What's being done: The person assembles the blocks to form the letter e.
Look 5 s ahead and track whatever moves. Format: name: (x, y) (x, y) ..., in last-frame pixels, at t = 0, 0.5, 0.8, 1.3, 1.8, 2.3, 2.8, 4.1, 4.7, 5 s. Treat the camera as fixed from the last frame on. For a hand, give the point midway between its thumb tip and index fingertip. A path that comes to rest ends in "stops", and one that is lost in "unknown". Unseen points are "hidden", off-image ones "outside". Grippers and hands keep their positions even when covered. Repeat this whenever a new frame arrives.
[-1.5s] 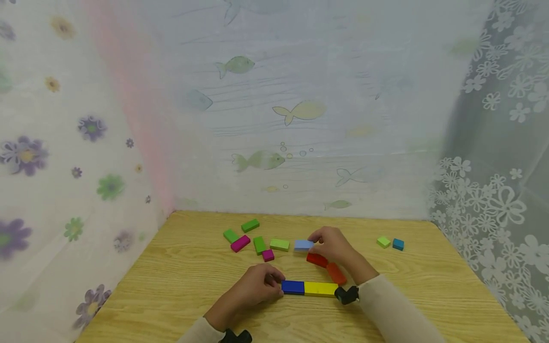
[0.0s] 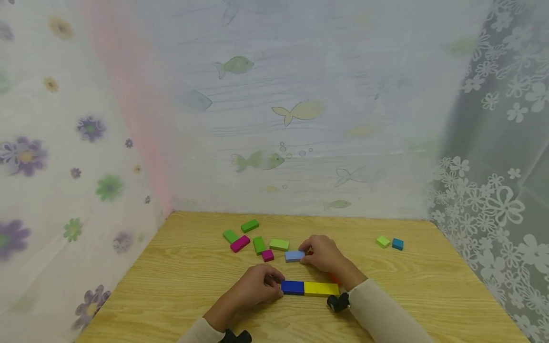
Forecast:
left hand: (280, 288) (280, 288) (281, 288) (280, 288) (280, 288) (280, 288) (280, 288) (280, 288) (277, 269) (273, 250)
right hand: (295, 255) (296, 256) (296, 257) (296, 256) (296, 256) (296, 256) (302, 253) (331, 267) stops

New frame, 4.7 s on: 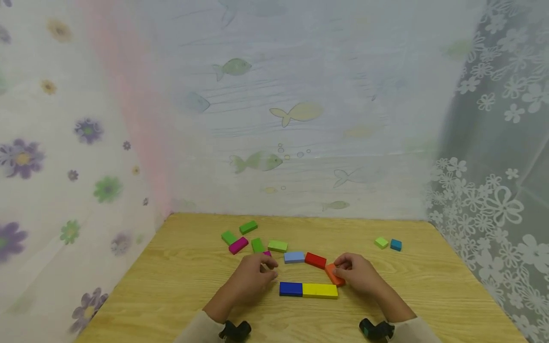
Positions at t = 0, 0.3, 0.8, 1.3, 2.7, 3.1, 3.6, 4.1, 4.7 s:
lime green rectangular block: (278, 246) (278, 246) (278, 246) (278, 246) (275, 254) (276, 265) stops
left hand: (275, 271) (271, 251) (275, 240) (275, 244) (269, 257) (270, 268) stops

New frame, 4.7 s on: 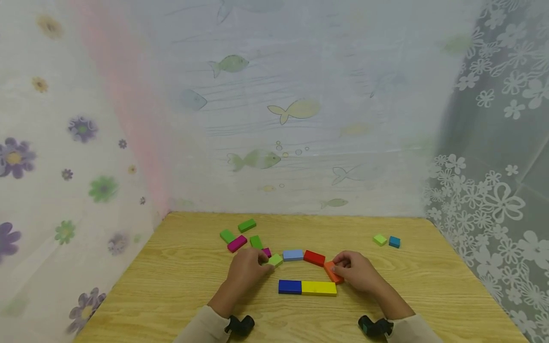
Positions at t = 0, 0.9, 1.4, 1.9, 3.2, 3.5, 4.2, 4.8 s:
small magenta square block: (267, 252) (267, 252) (267, 252) (267, 252) (265, 255) (263, 255) (258, 260) (254, 255)
left hand: (269, 266) (271, 265) (271, 266) (265, 257) (260, 257) (259, 257) (254, 262) (252, 257)

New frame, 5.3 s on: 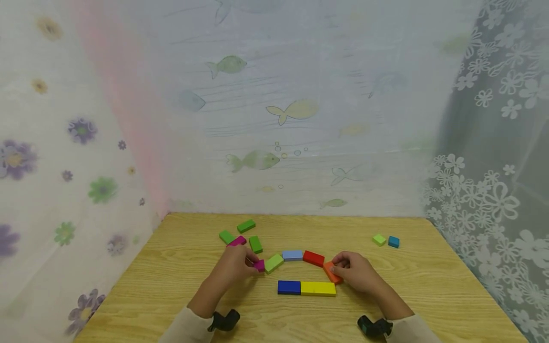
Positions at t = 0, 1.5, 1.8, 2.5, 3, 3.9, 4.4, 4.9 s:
small magenta square block: (259, 266) (271, 283) stops
left hand: (256, 269) (266, 287) (266, 287) (267, 289) (268, 289) (268, 288) (267, 283) (262, 267)

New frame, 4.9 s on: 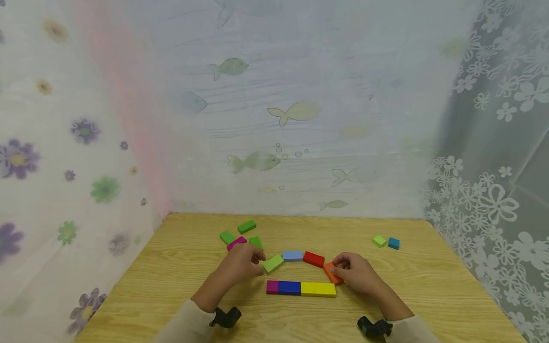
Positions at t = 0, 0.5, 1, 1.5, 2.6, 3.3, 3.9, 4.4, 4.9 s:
green rectangular block: (256, 244) (256, 244) (256, 244) (256, 247) (252, 247) (247, 250) (249, 256) (250, 263) (252, 267)
left hand: (262, 267) (251, 247) (252, 241) (255, 245) (251, 246) (248, 250) (249, 255) (251, 263) (252, 267)

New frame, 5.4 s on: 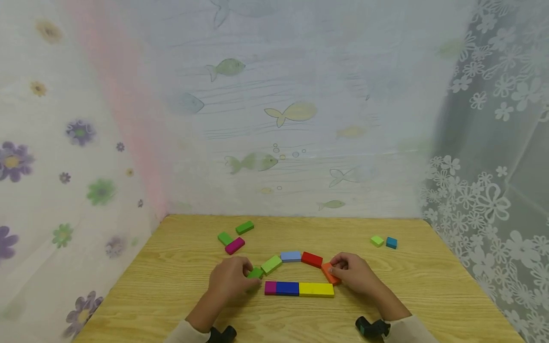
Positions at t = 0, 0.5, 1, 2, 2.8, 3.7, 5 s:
left hand: (255, 277) (256, 281) (252, 278) (255, 278) (256, 278) (256, 278) (225, 232)

